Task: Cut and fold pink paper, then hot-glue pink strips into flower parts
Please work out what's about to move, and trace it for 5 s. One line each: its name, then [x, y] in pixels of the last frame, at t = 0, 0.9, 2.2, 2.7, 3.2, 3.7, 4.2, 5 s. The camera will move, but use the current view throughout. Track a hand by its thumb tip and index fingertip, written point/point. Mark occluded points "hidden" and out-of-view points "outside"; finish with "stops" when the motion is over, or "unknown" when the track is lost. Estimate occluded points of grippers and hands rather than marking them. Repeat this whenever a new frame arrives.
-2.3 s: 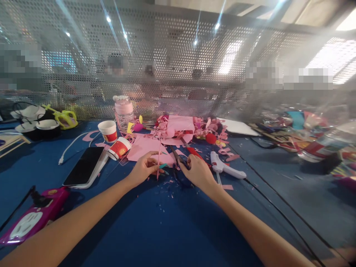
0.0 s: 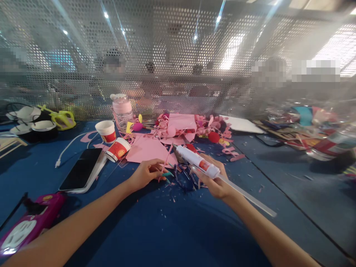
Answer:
right hand: [195, 169]/[199, 174] [196, 167]/[192, 169] [195, 168]/[196, 170] [195, 169]/[195, 171] [195, 169]/[194, 169] [195, 170]/[194, 170] [196, 169]/[195, 170] [198, 168]/[200, 171]

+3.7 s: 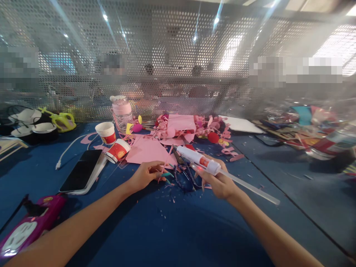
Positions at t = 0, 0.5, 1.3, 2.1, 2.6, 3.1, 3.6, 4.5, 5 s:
white hot glue gun: [200, 159] [199, 159] [202, 159] [199, 160] [207, 155] [210, 150] [212, 146] [217, 135] [201, 137]
right hand: [194, 170]/[193, 170] [195, 170]/[194, 170] [196, 168]/[199, 172] [195, 168]/[199, 172] [203, 162]/[206, 164] [206, 159]/[209, 157] unknown

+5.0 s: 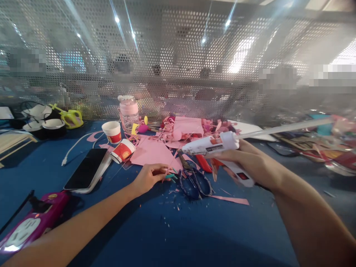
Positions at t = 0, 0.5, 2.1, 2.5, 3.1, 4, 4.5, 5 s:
white hot glue gun: [214, 145] [213, 144] [216, 143] [216, 143] [216, 143] [217, 142] [214, 144] [228, 136]
right hand: [210, 152]/[213, 164] [209, 151]/[215, 164] [211, 151]/[219, 159] unknown

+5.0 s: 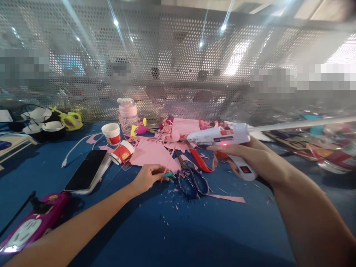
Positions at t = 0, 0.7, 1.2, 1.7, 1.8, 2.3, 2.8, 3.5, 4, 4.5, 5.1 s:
white hot glue gun: [221, 136] [207, 161] [200, 173] [199, 173] [199, 173] [199, 172] [200, 172] [200, 172] [199, 173] [199, 173] [197, 175]

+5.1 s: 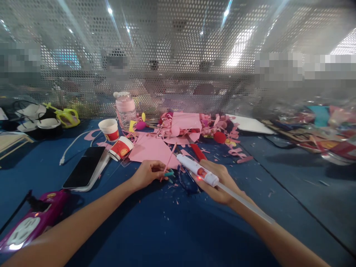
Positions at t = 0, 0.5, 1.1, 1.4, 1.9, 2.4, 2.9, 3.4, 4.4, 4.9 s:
white hot glue gun: [198, 171] [207, 155] [194, 169] [192, 175] stops
right hand: [197, 175]/[203, 179] [208, 161]/[212, 157] [197, 169]/[196, 158] [186, 158]/[189, 165] [182, 152]/[187, 157] [181, 154]/[188, 160] [181, 155]/[188, 160] [183, 153]/[190, 159] stops

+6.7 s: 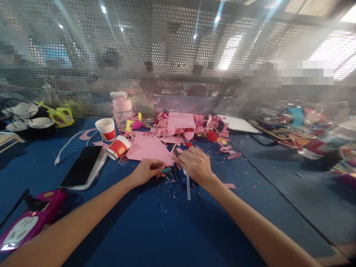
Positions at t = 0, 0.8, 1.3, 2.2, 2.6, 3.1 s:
white hot glue gun: [187, 171] [189, 166] [189, 152] [178, 170] stops
thin pink paper stem with teal piece: [166, 162] [161, 159] stops
left hand: [167, 171]/[168, 168] [165, 167]/[163, 163] [164, 163]/[161, 161] [165, 166]/[162, 164] stops
right hand: [176, 156]/[183, 161] [200, 176]/[197, 166] [192, 161]/[194, 157] [179, 177]/[178, 171] stops

